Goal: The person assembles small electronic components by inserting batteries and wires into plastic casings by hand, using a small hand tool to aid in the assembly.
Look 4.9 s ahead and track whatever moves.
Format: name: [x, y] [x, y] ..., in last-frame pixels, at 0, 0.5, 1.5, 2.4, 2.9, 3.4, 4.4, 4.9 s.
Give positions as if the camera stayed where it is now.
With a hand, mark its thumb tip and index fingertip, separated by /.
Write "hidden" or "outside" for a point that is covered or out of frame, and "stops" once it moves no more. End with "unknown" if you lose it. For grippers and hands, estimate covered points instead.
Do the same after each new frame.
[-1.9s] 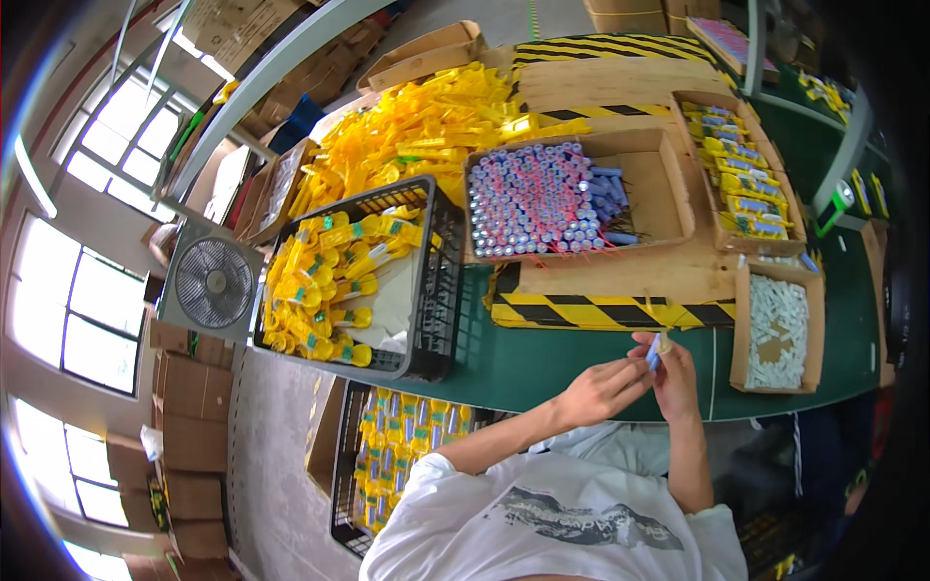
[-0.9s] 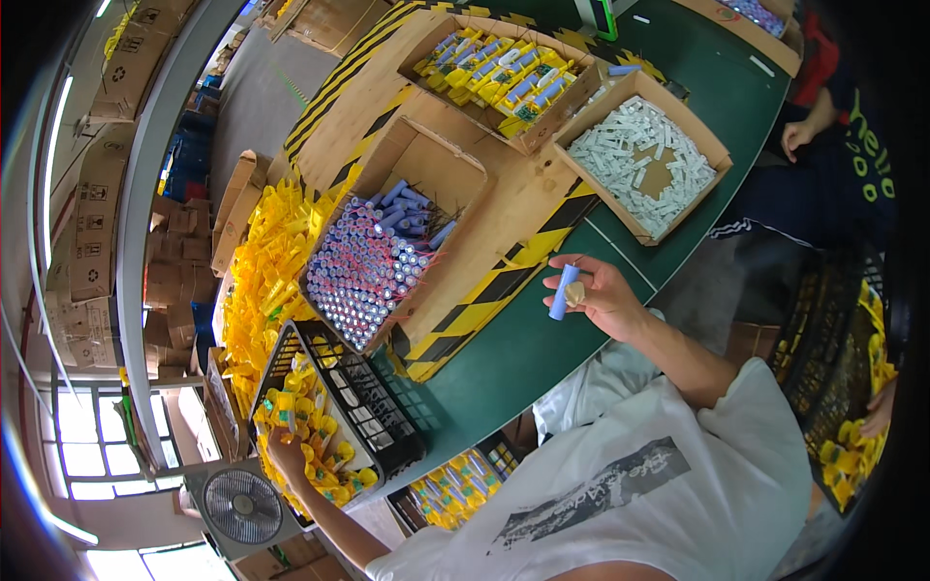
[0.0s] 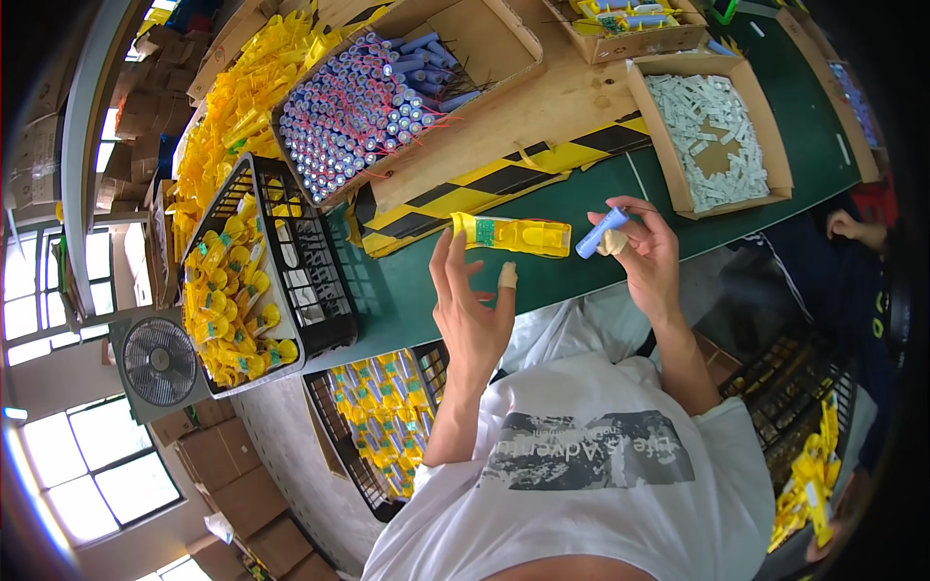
blue cylindrical battery with wires: [602, 232] [609, 245] [542, 232] [549, 235] [541, 239] [541, 240] [626, 201] [552, 230]
left hand: [505, 264]/[462, 229] [535, 255]/[536, 223] [511, 255]/[509, 244] [515, 258]/[507, 249] [514, 257]/[506, 250] [509, 257]/[505, 246] [541, 253]/[535, 238] [544, 248]/[535, 239]
right hand: [606, 235]/[607, 202] [604, 258]/[610, 226] [550, 242]/[536, 224] [556, 246]/[546, 229] [552, 246]/[549, 237] [547, 247]/[542, 235] [623, 227]/[605, 204] [566, 243]/[550, 216]

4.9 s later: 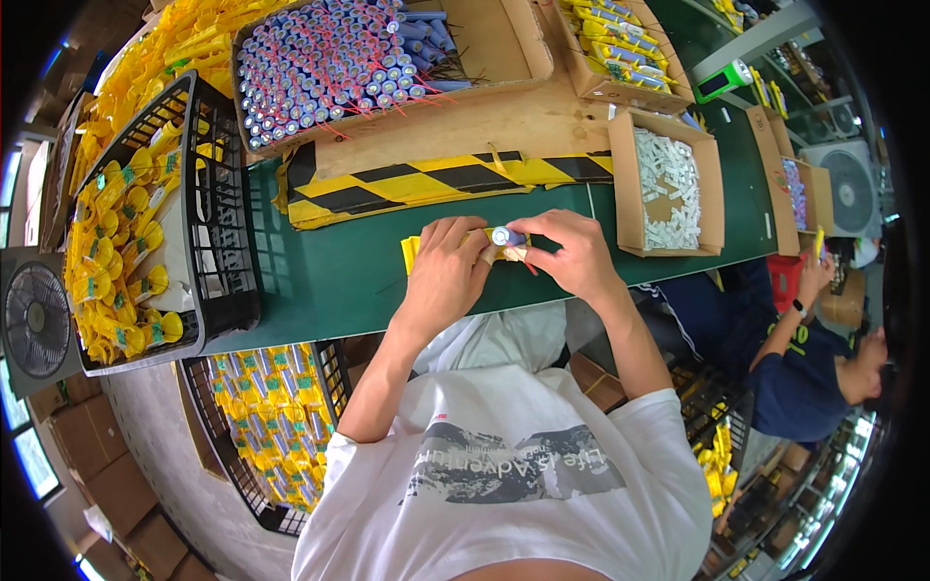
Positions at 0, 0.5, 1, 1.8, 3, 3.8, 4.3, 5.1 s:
blue cylindrical battery with wires: [507, 237] [496, 235] [484, 244] stops
small white plastic piece: hidden hidden hidden hidden hidden [645, 211] [594, 247] [519, 239]
left hand: [493, 253]/[485, 241] [464, 253]/[460, 246] [459, 256]/[453, 253] [458, 260]/[456, 246] [448, 259]/[449, 242] [456, 261]/[454, 245] unknown
right hand: [518, 252]/[513, 222] [507, 249]/[503, 228] [501, 257]/[485, 238] [485, 259]/[468, 198] [652, 217]/[650, 201] [644, 229]/[639, 211] [594, 257]/[605, 242] [530, 249]/[530, 239]

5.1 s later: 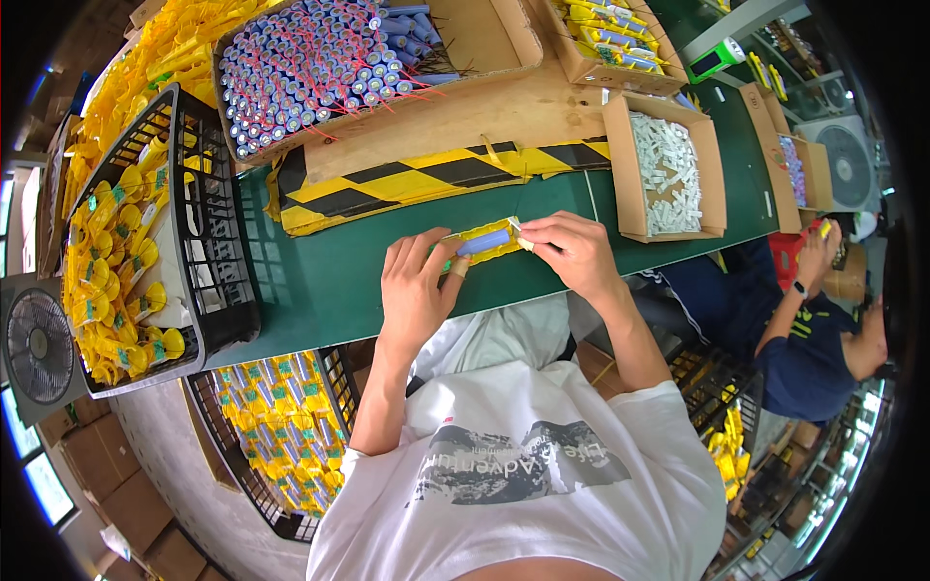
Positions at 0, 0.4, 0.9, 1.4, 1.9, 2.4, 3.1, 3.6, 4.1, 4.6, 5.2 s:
blue cylindrical battery with wires: [484, 243] [484, 243] [484, 243] [493, 237] [341, 362] [270, 487] [269, 476] [273, 493] hidden hidden hidden
yellow plastic casing: [471, 247] [471, 244] [475, 245] [479, 240] [342, 368] [273, 491] [272, 479] [276, 496] hidden hidden hidden
small white plastic piece: [519, 232] [525, 239] [520, 233] [518, 225] [347, 327] hidden hidden hidden hidden hidden hidden
yellow plastic casing: hidden hidden hidden hidden hidden hidden hidden hidden hidden [83, 264] [430, 233]
left hand: [462, 258]/[456, 244] [461, 255]/[456, 243] [466, 258]/[459, 246] [487, 260]/[481, 230] [367, 371]/[322, 350] [286, 491]/[267, 487] [283, 486]/[269, 479] [271, 504]/[255, 501] [120, 265]/[104, 243] [83, 254]/[81, 246] [401, 280]/[414, 259]
right hand: [531, 242]/[530, 232] [537, 250]/[535, 243] [531, 262]/[526, 243] [530, 248]/[523, 225] [413, 276]/[386, 251] [372, 302]/[343, 289] [372, 307]/[352, 299] [369, 340]/[348, 331] [436, 259]/[421, 233] [516, 192]/[511, 172] [442, 4]/outside

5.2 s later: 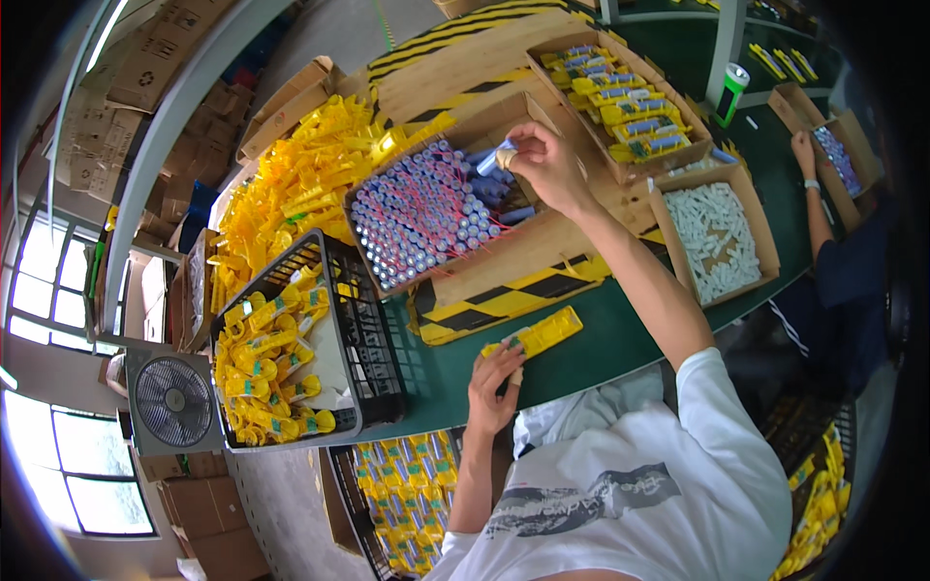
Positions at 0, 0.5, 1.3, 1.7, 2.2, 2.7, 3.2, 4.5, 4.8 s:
blue cylindrical battery with wires: [496, 158] [621, 307] [562, 340] [563, 321] [561, 316] [556, 329] [538, 330] [536, 343] [536, 343]
left hand: [515, 374]/[522, 358] [550, 340]/[544, 322] [544, 341]/[542, 331] [545, 339]/[543, 329] [539, 337]/[538, 330] [539, 345]/[537, 336] [519, 348]/[517, 342] [521, 360]/[516, 351] [519, 360]/[516, 346]
right hand: [501, 161]/[502, 146] [629, 322]/[616, 307] [561, 342]/[563, 319] [567, 337]/[567, 317] [567, 326]/[566, 307] [567, 334]/[559, 320] [552, 334]/[542, 321] [609, 292]/[600, 253] [705, 226]/[700, 208]

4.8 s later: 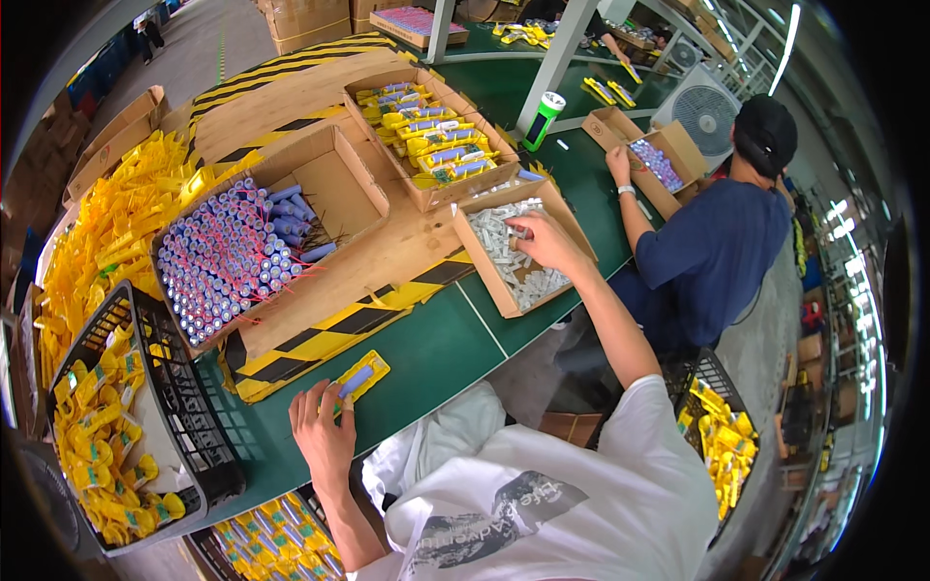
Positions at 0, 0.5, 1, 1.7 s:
small white plastic piece: hidden [519, 237] [450, 326] [391, 358]
right hand: [517, 241]/[510, 225] [518, 249]/[522, 232] [457, 329]/[448, 318] [404, 362]/[397, 355]

